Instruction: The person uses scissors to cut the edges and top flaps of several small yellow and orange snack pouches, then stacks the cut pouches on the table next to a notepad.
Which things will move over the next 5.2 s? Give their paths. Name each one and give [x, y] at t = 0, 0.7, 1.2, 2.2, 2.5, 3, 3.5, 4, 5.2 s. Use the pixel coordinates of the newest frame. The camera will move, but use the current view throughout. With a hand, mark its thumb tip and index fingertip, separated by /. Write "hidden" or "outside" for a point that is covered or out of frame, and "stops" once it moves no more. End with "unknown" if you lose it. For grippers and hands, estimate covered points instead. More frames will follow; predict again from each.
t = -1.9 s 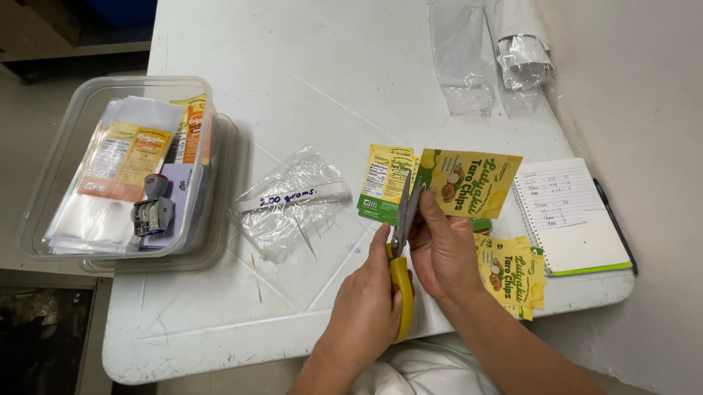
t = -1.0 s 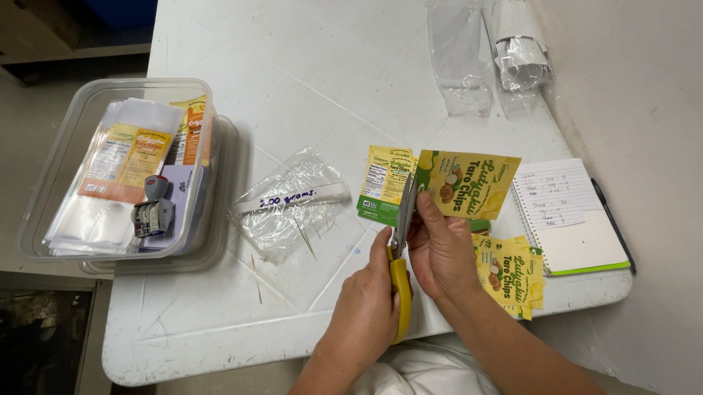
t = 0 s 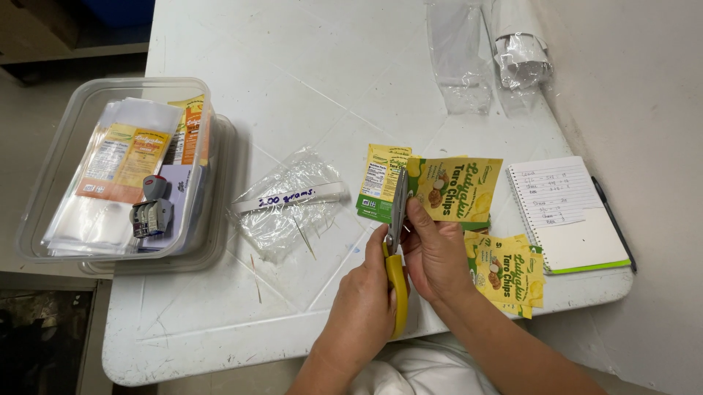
yellow-handled scissors: [393, 252] [389, 250] [386, 249] [328, 242] [321, 248] stops
yellow taro chips pouch, front design: [450, 190] [440, 196] [435, 198] [515, 263] [528, 246] [578, 261] [502, 275] [495, 267] [495, 267]
yellow taro chips pouch, front design: hidden hidden hidden [454, 194] [454, 194] [454, 194] [454, 194] [454, 194] [460, 178]
left hand: [391, 285]/[383, 227] [390, 283]/[380, 224] [385, 283]/[376, 223] [359, 253]/[342, 218] [357, 256]/[338, 223] stops
right hand: [412, 203]/[421, 173] [404, 210]/[408, 181] [397, 214]/[399, 189] [538, 288]/[521, 281] [540, 277]/[524, 261] [556, 294]/[550, 275] [500, 315]/[481, 304] [508, 211]/[502, 191] [477, 196]/[480, 194]

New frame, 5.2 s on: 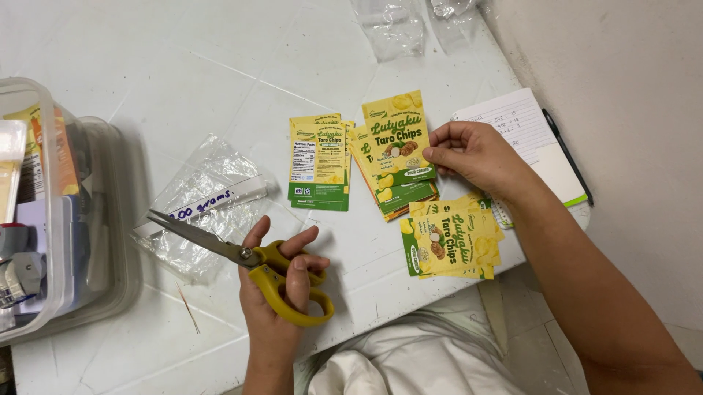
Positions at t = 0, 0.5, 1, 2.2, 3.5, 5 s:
yellow-handled scissors: [255, 261] [255, 261] [255, 259] [266, 252] [265, 257] [349, 246]
yellow taro chips pouch, front design: [400, 139] [398, 141] [394, 141] [369, 161] [322, 212] [403, 158]
left hand: [298, 259]/[268, 224] [298, 261]/[268, 224] [299, 260]/[270, 223] [314, 256]/[281, 218] [308, 255]/[279, 221] [354, 284]/[320, 211]
right hand: [424, 155]/[428, 151] [424, 154]/[428, 156] [419, 151]/[424, 163] [401, 178]/[403, 187] [404, 282]/[385, 238] [359, 184]/[364, 145]

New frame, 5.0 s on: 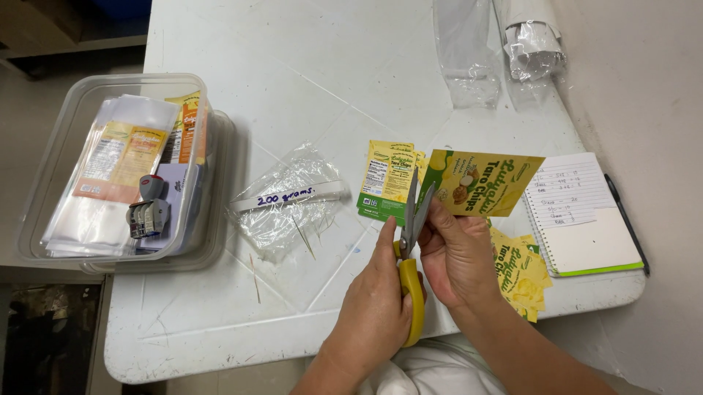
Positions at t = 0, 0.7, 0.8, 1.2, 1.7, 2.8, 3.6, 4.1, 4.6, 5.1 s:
yellow-handled scissors: [406, 257] [403, 253] [402, 255] [401, 255] [401, 254] [397, 250] [389, 246] [354, 238] [337, 239] [326, 242]
yellow taro chips pouch, front design: [479, 184] [477, 183] [476, 184] [475, 185] [473, 183] [459, 189] [449, 193] [485, 226] [500, 260] [500, 260]
left hand: [404, 292]/[387, 220] [399, 290]/[386, 220] [399, 290]/[387, 221] [396, 293]/[389, 224] [396, 290]/[392, 226] [395, 287]/[388, 223] [392, 283]/[382, 220] [381, 253]/[362, 216] [369, 248]/[349, 214] [361, 249]/[338, 216]
right hand: [432, 201]/[439, 171] [430, 202]/[435, 174] [429, 204]/[436, 172] [427, 202]/[436, 172] [424, 200]/[433, 170] [413, 208]/[422, 181] [401, 215]/[404, 193] [460, 242]/[451, 230] [490, 294]/[448, 293] [449, 204]/[471, 165]

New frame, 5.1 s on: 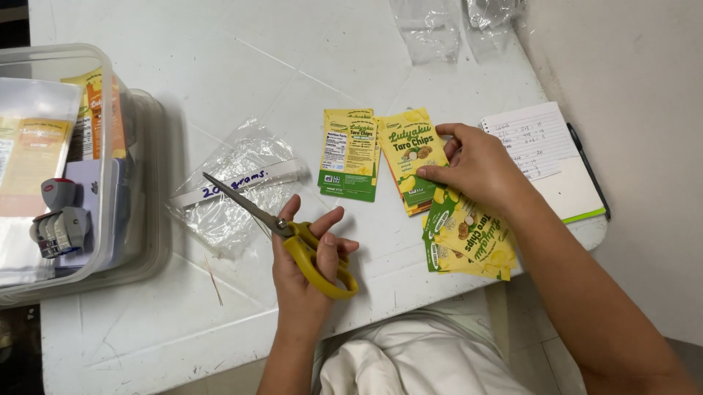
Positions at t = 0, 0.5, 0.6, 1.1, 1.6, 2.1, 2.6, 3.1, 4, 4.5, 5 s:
yellow-handled scissors: [288, 233] [288, 232] [288, 234] [283, 238] [286, 237] [289, 234] [287, 234] [293, 234] [350, 239] stops
yellow taro chips pouch, front design: [416, 156] [420, 136] [425, 133] [491, 121] [489, 221] [478, 233] stops
yellow taro chips pouch, front design: hidden [416, 157] [416, 157] [416, 157] [416, 157] [416, 157] [418, 156] [427, 131] [410, 136] [416, 140] [416, 140]
left hand: [327, 237]/[298, 201] [328, 238]/[299, 202] [328, 238]/[299, 203] [325, 242]/[295, 206] [327, 241]/[299, 206] [330, 240]/[301, 203] [328, 236]/[297, 201] [333, 240]/[302, 202] [370, 262]/[330, 201] [363, 265]/[330, 201] [366, 259]/[334, 199]
right hand: [418, 174]/[437, 129] [448, 141]/[449, 141] [451, 139]/[452, 139] [486, 167]/[478, 150] [483, 256]/[484, 255] [484, 264]/[463, 258] [444, 160]/[447, 130] [442, 148]/[449, 135] [367, 173]/[369, 136] [366, 176]/[374, 138] [367, 176]/[373, 139]

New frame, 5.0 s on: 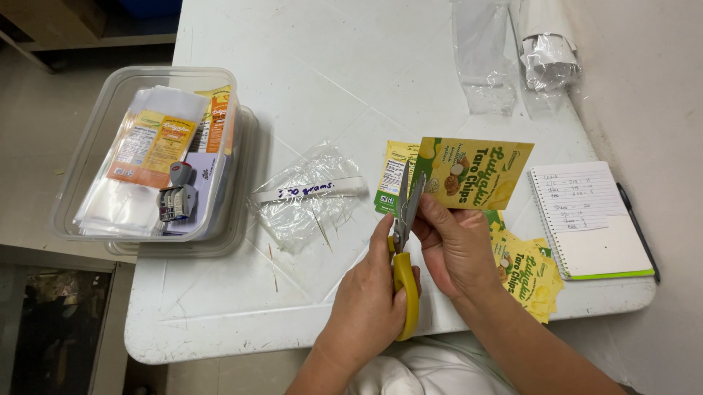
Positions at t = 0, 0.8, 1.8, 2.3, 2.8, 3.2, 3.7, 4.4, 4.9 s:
yellow-handled scissors: [400, 249] [397, 250] [392, 243] [368, 232] [356, 230] stops
yellow taro chips pouch, front design: [471, 173] [471, 176] [455, 186] [453, 210] [513, 268] [508, 275] stops
yellow pouch with nutrition facts: [457, 205] [457, 205] [457, 205] [457, 205] [457, 205] [464, 196] [463, 191] [475, 172] [521, 261]
left hand: [410, 273]/[389, 216] [394, 286]/[389, 218] [388, 282]/[384, 216] [396, 254]/[371, 208] [387, 245]/[363, 205] [391, 253]/[365, 207] stops
right hand: [423, 198]/[431, 170] [421, 199]/[430, 172] [408, 208]/[421, 178] [418, 234]/[413, 241] [518, 289]/[471, 285] [481, 207]/[490, 182] [478, 198]/[484, 180] [496, 191]/[494, 182] [509, 299]/[503, 293]

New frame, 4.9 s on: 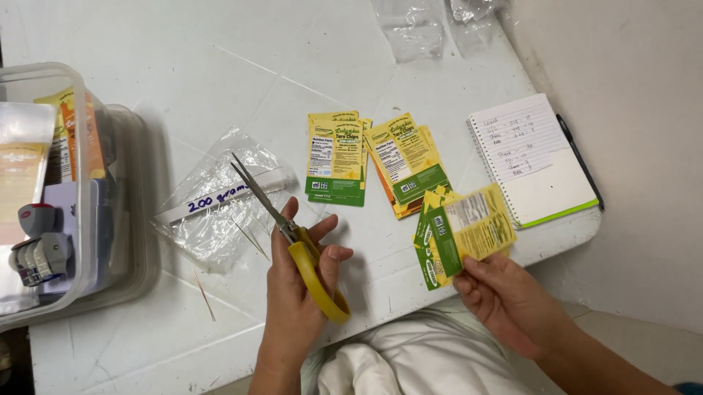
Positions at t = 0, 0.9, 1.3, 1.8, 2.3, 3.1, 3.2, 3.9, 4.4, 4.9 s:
yellow-handled scissors: [292, 236] [286, 247] [290, 243] [298, 223] [308, 222] [354, 241] stops
yellow pouch with nutrition facts: [470, 228] [468, 251] stops
yellow pouch with nutrition facts: [406, 159] [409, 158] [420, 130] [374, 166] [375, 197] [394, 177] [390, 181] [386, 181] [393, 174] [381, 180]
left hand: [331, 251]/[295, 203] [328, 262]/[286, 211] [330, 260]/[290, 210] [347, 234]/[309, 191] [349, 241]/[304, 179] [374, 264]/[331, 201] [376, 263]/[333, 201] [370, 264]/[334, 203] [364, 273]/[339, 206] [358, 277]/[335, 205]
right hand: [467, 260]/[461, 254] [414, 173]/[421, 138] [443, 140]/[443, 136] [403, 191]/[410, 183] [375, 213]/[374, 206] [375, 173]/[376, 134] [375, 173]/[374, 136] [373, 174]/[371, 138] [374, 172]/[371, 142] [367, 177]/[364, 149]

